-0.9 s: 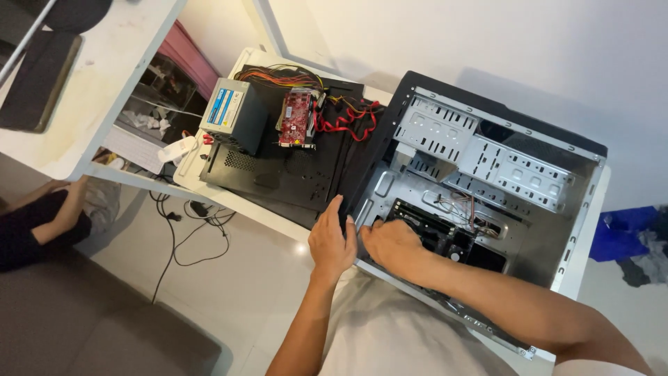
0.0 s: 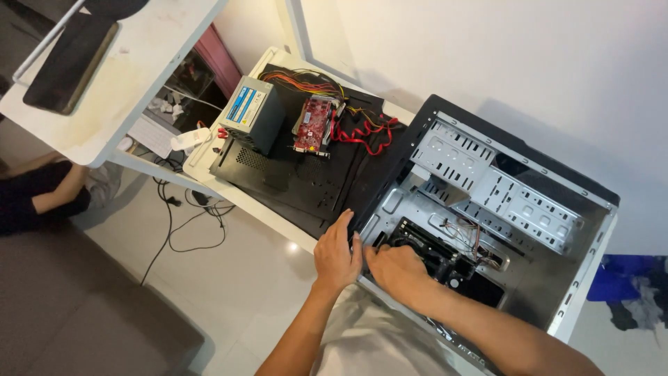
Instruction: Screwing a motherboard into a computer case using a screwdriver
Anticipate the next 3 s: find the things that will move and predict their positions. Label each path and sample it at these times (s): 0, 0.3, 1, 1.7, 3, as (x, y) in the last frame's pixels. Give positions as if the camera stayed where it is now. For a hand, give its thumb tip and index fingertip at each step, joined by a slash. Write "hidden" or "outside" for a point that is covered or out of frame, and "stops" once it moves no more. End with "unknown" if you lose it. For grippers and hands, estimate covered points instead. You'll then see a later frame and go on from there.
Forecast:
left hand: (355, 234)/(351, 212) (357, 232)/(347, 208) (365, 213)/(361, 182) (363, 207)/(363, 180) (359, 210)/(361, 182)
right hand: (385, 265)/(379, 260) (387, 264)/(381, 255) (373, 277)/(391, 283) (374, 280)/(395, 286) (363, 269)/(385, 280)

